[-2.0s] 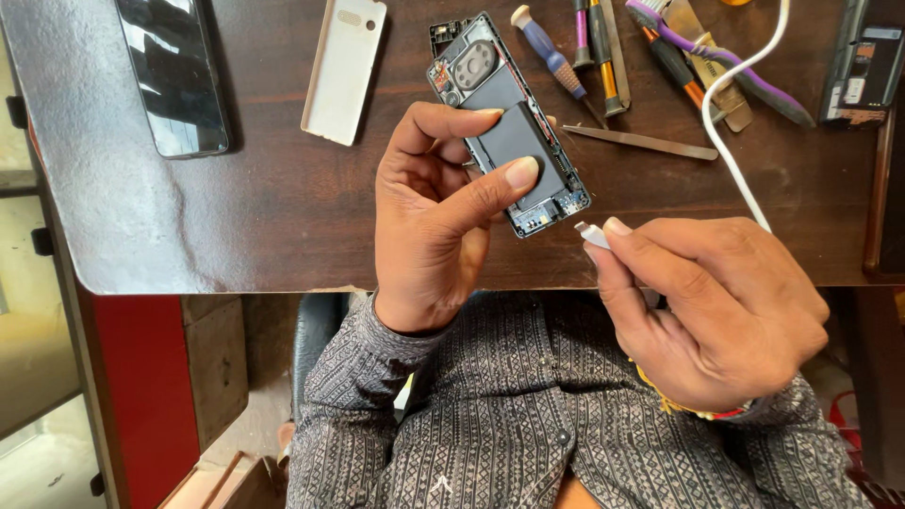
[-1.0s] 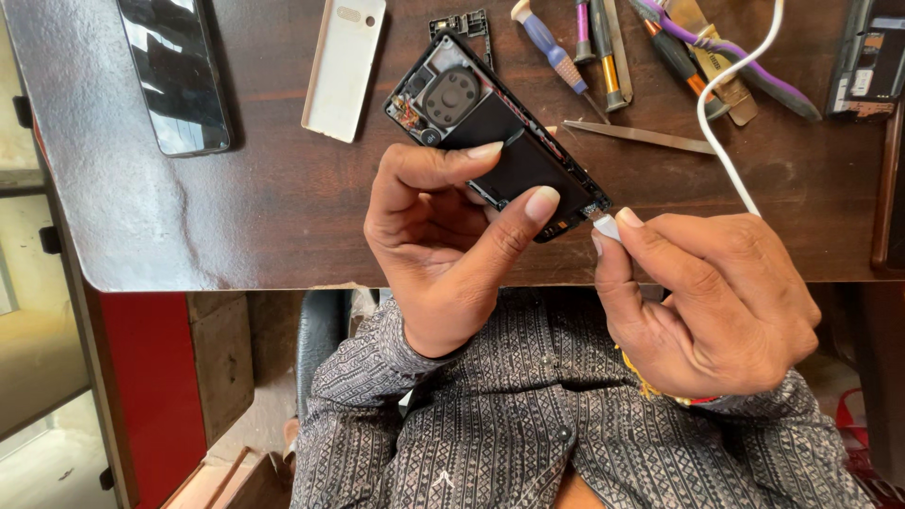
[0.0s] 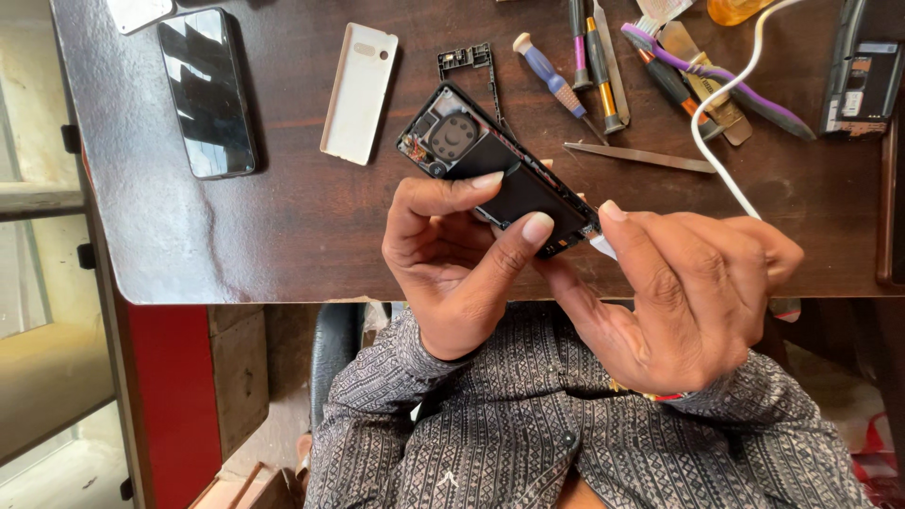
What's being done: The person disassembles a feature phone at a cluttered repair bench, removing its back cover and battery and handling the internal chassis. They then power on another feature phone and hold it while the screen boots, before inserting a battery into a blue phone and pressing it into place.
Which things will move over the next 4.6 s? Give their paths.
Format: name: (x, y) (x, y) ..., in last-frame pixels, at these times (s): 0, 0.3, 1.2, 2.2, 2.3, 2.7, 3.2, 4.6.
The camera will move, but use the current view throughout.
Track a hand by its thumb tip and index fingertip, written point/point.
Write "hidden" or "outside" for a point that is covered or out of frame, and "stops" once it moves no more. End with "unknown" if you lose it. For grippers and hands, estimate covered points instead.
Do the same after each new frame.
black and gold feature phone: (498, 170) (497, 181) (549, 157) (803, 125) (830, 127) (879, 137) (864, 145) (858, 184)
white charging cable: (700, 141) (697, 141) (668, 122) (718, 83) (729, 76) (740, 79) (744, 81) (765, 66)
black phone battery: (530, 202) (533, 212) (564, 192) hidden hidden hidden hidden hidden
left hand: (533, 227)/(488, 201) (535, 237)/(490, 213) (573, 217)/(545, 191) (619, 260)/(631, 165) (627, 258)/(639, 170) (557, 216)/(566, 178) (542, 209)/(558, 176) (542, 207)/(555, 181)
right hand: (552, 259)/(609, 210) (554, 265)/(609, 216) (552, 243)/(573, 159) (735, 307)/(765, 124) (777, 315)/(766, 140) (849, 338)/(759, 201) (858, 335)/(741, 192) (863, 349)/(744, 223)

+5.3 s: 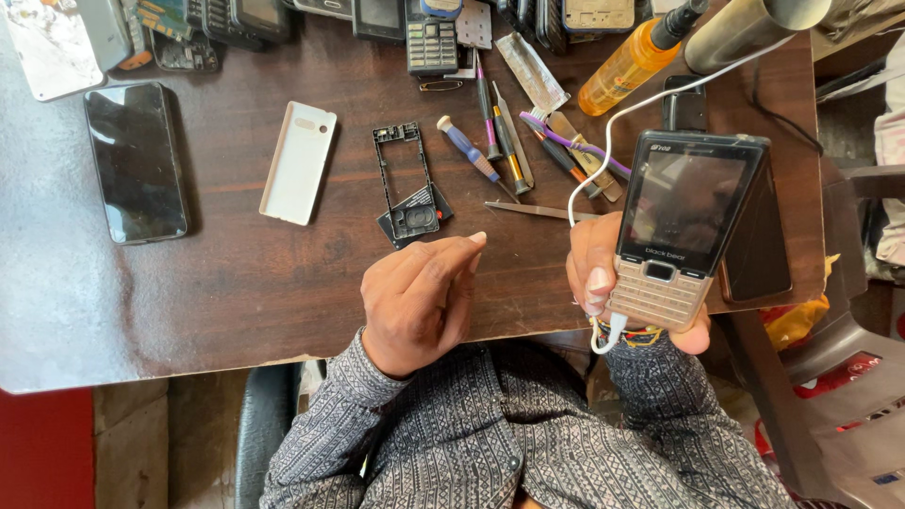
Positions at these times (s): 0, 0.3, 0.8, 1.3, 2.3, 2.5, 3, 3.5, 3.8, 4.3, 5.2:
black and gold feature phone: (682, 229) (680, 235) (679, 239) (681, 241) (692, 233) (698, 234) (730, 234) (733, 230) (730, 231) (721, 236) (704, 255)
white charging cable: (608, 153) (607, 153) (606, 154) (608, 153) (610, 151) (610, 148) (614, 141) stops
right hand: (710, 350)/(608, 273) (713, 352)/(621, 273) (712, 353)/(629, 269) (713, 353)/(630, 273) (723, 347)/(639, 265) (728, 349)/(641, 272) (747, 355)/(657, 279) (749, 349)/(658, 275) (749, 350)/(656, 273) (745, 352)/(658, 275) (738, 362)/(644, 295)

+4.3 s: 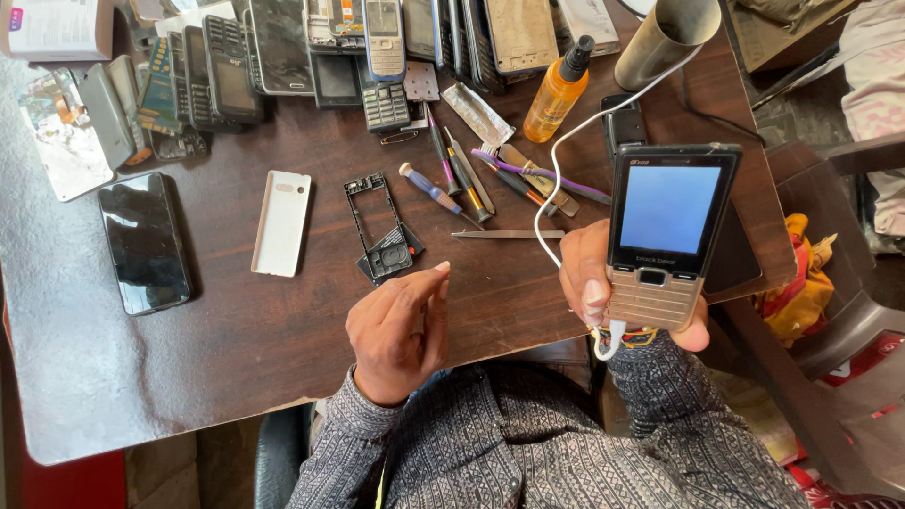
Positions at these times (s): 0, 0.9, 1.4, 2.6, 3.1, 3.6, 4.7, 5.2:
black and gold feature phone: (665, 238) (652, 257) (654, 256) (660, 257) (658, 255) (659, 253) (645, 253) (636, 259)
right hand: (711, 345)/(612, 282) (705, 357)/(601, 303) (708, 355)/(598, 307) (712, 359)/(609, 297) (708, 355)/(606, 301) (707, 353)/(600, 301) (699, 351)/(597, 297) (697, 350)/(587, 300)

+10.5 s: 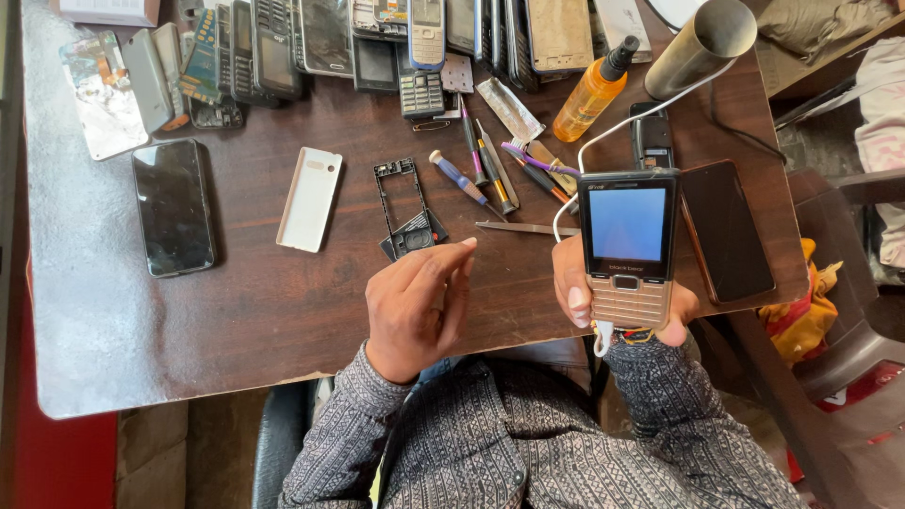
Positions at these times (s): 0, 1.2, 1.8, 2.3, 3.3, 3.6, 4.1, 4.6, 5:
black and gold feature phone: (628, 250) (643, 238) (644, 235) (646, 233) (646, 232) (646, 235) (641, 236) stops
right hand: (690, 337)/(588, 275) (703, 333)/(607, 269) (706, 332)/(614, 251) (707, 328)/(614, 249) (706, 329)/(615, 247) (707, 331)/(618, 249) (705, 331)/(612, 248) (705, 330)/(606, 250) (703, 331)/(609, 254)

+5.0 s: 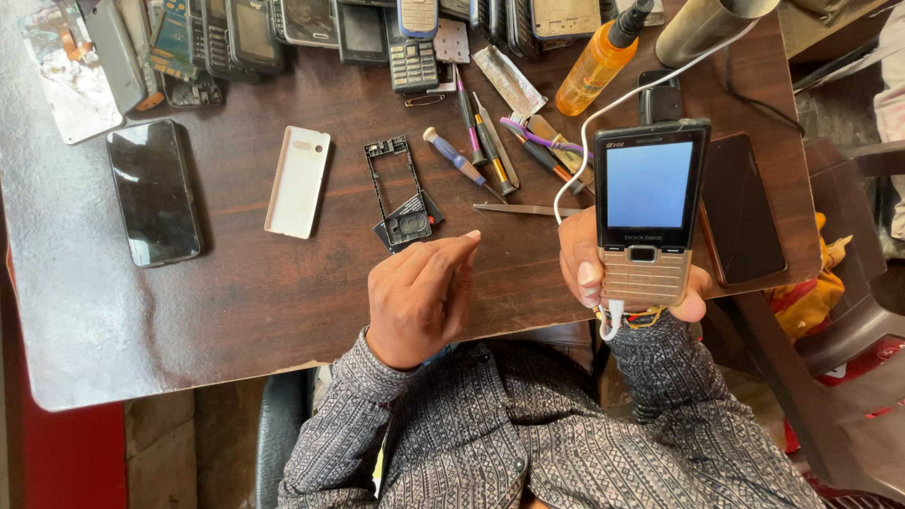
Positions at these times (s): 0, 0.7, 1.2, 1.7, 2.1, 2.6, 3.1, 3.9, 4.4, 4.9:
black and gold feature phone: (646, 215) (500, 232) (456, 223) (457, 230) (445, 231) (422, 241) (421, 247) (409, 284) (397, 290) (328, 266)
white charging cable: (584, 139) (576, 127) (570, 139) (575, 149) (570, 145) (543, 189) stops
black phone battery: hidden hidden (470, 240) (476, 233) (528, 215) (548, 308) (535, 315) (539, 311) (539, 326) (569, 309)
left hand: (465, 256)/(472, 232) (453, 257)/(465, 198) (415, 232)/(453, 194) (433, 237)/(454, 198) (441, 245)/(439, 197) (438, 258)/(412, 216) (436, 260)/(414, 224) (416, 287)/(413, 263) (400, 295)/(400, 276) (308, 269)/(309, 240)
right hand: (711, 312)/(615, 232) (520, 313)/(510, 200) (467, 274)/(467, 206) (466, 251)/(467, 197) (530, 206)/(520, 192) (489, 285)/(505, 264) (489, 282)/(503, 270) (486, 313)/(491, 295) (486, 325)/(485, 306) (523, 296)/(525, 284)

